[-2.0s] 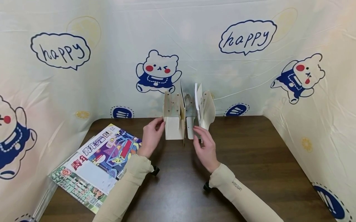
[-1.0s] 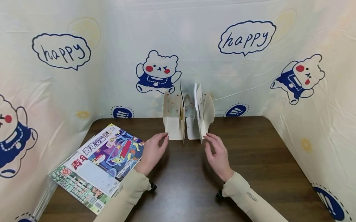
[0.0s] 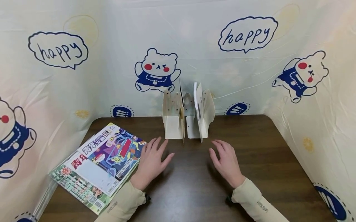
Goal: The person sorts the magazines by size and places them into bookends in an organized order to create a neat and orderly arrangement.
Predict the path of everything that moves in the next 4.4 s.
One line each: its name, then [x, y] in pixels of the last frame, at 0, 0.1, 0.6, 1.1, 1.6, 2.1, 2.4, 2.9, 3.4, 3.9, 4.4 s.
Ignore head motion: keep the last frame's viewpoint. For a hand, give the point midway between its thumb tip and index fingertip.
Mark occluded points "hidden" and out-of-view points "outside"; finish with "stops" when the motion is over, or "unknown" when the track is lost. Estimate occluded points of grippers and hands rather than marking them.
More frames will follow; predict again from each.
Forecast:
left hand: [165, 148] [165, 148] [163, 148] [162, 150] [163, 151] [163, 151] [163, 151] [159, 151] [142, 147] [124, 143] [105, 145]
right hand: [206, 147] [207, 147] [209, 140] [213, 121] [209, 109] stops

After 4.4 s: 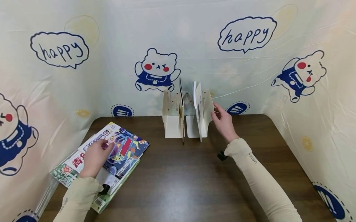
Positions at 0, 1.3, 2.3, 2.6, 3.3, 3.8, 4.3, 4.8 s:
purple illustrated magazine: [116, 148] [115, 147] [117, 146] [118, 145] [119, 143] [120, 141] [123, 138] [127, 133]
left hand: [105, 144] [88, 156] [91, 155] [93, 153] [98, 145] [97, 141] [102, 138] [109, 135]

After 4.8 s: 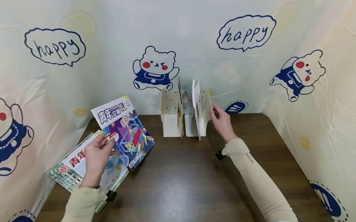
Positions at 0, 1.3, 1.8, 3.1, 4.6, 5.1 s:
purple illustrated magazine: [125, 132] [142, 135] [150, 137] [173, 130] [186, 117] [186, 115]
left hand: [107, 134] [124, 145] [131, 151] [160, 139] [176, 129] [178, 126]

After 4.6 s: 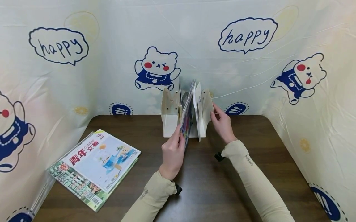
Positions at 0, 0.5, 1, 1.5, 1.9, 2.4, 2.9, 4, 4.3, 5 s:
purple illustrated magazine: [186, 117] [187, 116] [185, 115] [183, 117] [184, 114] [183, 114] [183, 112] [181, 110] stops

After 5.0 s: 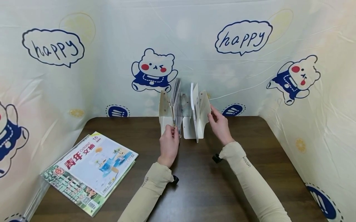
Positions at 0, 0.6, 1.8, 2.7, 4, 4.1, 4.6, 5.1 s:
left hand: [171, 129] [171, 129] [148, 139] [117, 143] [73, 161] [72, 162] [69, 167] [66, 171]

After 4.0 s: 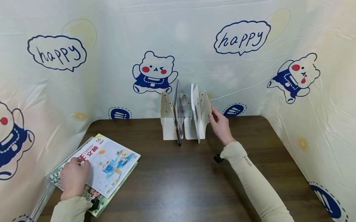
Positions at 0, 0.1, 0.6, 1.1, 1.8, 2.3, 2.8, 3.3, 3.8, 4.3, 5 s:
white magazine with red title: [103, 165] [103, 165] [103, 165] [103, 165] [103, 165] [104, 165] [105, 164] [107, 162] [107, 161] [108, 156] [110, 147]
left hand: [77, 162] [76, 163] [73, 169] [70, 173] [72, 174] [68, 172] [76, 169] [77, 163] [78, 160] [80, 154] [86, 148]

